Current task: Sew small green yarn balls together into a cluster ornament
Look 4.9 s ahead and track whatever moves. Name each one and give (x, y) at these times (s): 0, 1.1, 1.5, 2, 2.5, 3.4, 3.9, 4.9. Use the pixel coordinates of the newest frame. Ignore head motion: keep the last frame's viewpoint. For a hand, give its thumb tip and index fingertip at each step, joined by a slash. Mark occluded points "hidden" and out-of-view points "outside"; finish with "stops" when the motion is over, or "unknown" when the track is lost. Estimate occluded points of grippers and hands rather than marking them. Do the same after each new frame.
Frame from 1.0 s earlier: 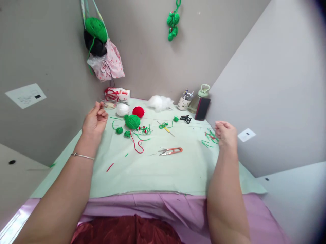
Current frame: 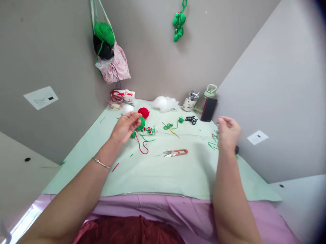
thin dark sewing thread: (178, 122) (165, 136) (165, 136) (165, 138) (166, 139) (163, 137) (165, 135) (161, 133)
left hand: (141, 114)/(139, 116) (166, 139)/(163, 142) (165, 139)/(164, 141) (168, 141)/(163, 144) (168, 141)/(164, 144) (165, 137)/(163, 142) (161, 135)/(161, 129) (157, 131)/(155, 134)
right hand: (220, 120)/(219, 119) (166, 135)/(165, 136) (167, 133)/(165, 135) (165, 138)/(162, 138) (165, 137)/(165, 140) (163, 137)/(162, 137) (167, 135)/(167, 137) (163, 138)/(164, 140)

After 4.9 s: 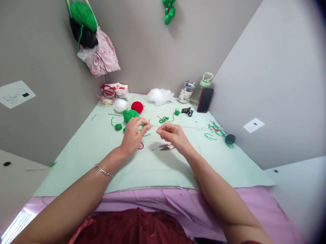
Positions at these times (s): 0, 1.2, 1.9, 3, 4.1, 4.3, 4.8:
left hand: (150, 125)/(149, 128) (157, 130)/(155, 127) (156, 131)/(155, 126) (159, 132)/(156, 133) stops

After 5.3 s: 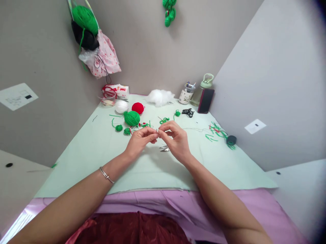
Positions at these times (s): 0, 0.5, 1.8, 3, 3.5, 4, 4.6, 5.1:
left hand: (161, 134)/(157, 136) (160, 134)/(157, 135) (161, 135)/(158, 136) (161, 135)/(158, 137) (161, 135)/(158, 136) (162, 136)/(158, 138) (154, 128)/(152, 133) (138, 119)/(135, 121)
right hand: (159, 132)/(160, 135) (160, 132)/(160, 135) (159, 132)/(160, 135) (159, 132)/(160, 135) (159, 132)/(159, 135) (158, 134)/(157, 135) (185, 116)/(183, 119) (171, 125)/(173, 127)

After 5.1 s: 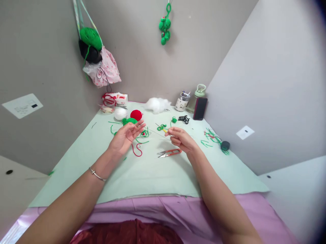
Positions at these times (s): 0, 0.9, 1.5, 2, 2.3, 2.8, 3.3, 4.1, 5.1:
thin dark sewing thread: (156, 133) (171, 134) (167, 138) (168, 151) (156, 159) (155, 159) (155, 159) (155, 159) (145, 120)
sewing needle: hidden hidden hidden hidden hidden (155, 140) (156, 140) (154, 140) (101, 107)
left hand: (136, 125)/(134, 128) (149, 142)/(146, 146) (136, 151)/(133, 154) (146, 147)/(149, 142) (156, 141)/(156, 133) (156, 140)/(154, 141) (157, 144)/(157, 136) (151, 137)/(150, 141) (106, 112)/(107, 115)
right hand: (168, 131)/(170, 133) (188, 121)/(191, 123) (194, 120)/(198, 122) (186, 121)/(191, 124) (159, 136)/(160, 138) (156, 138)/(154, 138) (156, 137)/(151, 131) (155, 138)/(149, 137) (180, 123)/(183, 129)

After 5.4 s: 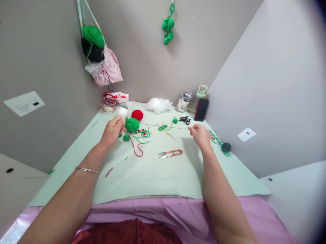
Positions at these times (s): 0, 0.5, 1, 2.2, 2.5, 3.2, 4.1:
thin dark sewing thread: (157, 125) (174, 139) (177, 144) (179, 143) (154, 138) (175, 144) (178, 144)
left hand: (126, 119)/(123, 127) (152, 134)/(149, 141) (152, 136)/(151, 139) (153, 140)/(147, 142) (148, 135)/(143, 133) (153, 136)/(151, 139) (154, 143)/(148, 143)
right hand: (189, 128)/(191, 133) (150, 142)/(149, 143) (148, 144)/(147, 150) (154, 142)/(154, 147) (157, 138)/(157, 143) (149, 144)/(148, 150) (154, 142)/(154, 148)

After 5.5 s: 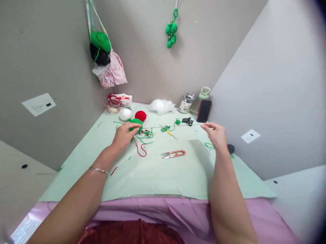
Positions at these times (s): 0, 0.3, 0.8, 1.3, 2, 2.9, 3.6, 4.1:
small green yarn ball: (177, 122) (177, 122) (177, 122) (178, 122) (155, 134) (152, 132) (153, 134) (155, 137)
thin dark sewing thread: (171, 126) (172, 126) (175, 132) (176, 144) (167, 150) hidden hidden hidden
sewing needle: (202, 124) (206, 120) (213, 116) hidden hidden (158, 137) stops
left hand: (139, 129)/(142, 127) (140, 131)/(144, 130) (141, 136)/(143, 137) (157, 144)/(156, 146) (155, 136)/(153, 132) (149, 130)/(148, 131) (156, 137)/(153, 131) (159, 141)/(151, 137)
right hand: (200, 125)/(202, 126) (211, 117)/(212, 121) (210, 118)/(213, 122) (179, 121)/(179, 122) (156, 135)/(155, 139) (159, 139)/(159, 142) (158, 139)/(157, 141) (157, 142)/(160, 143)

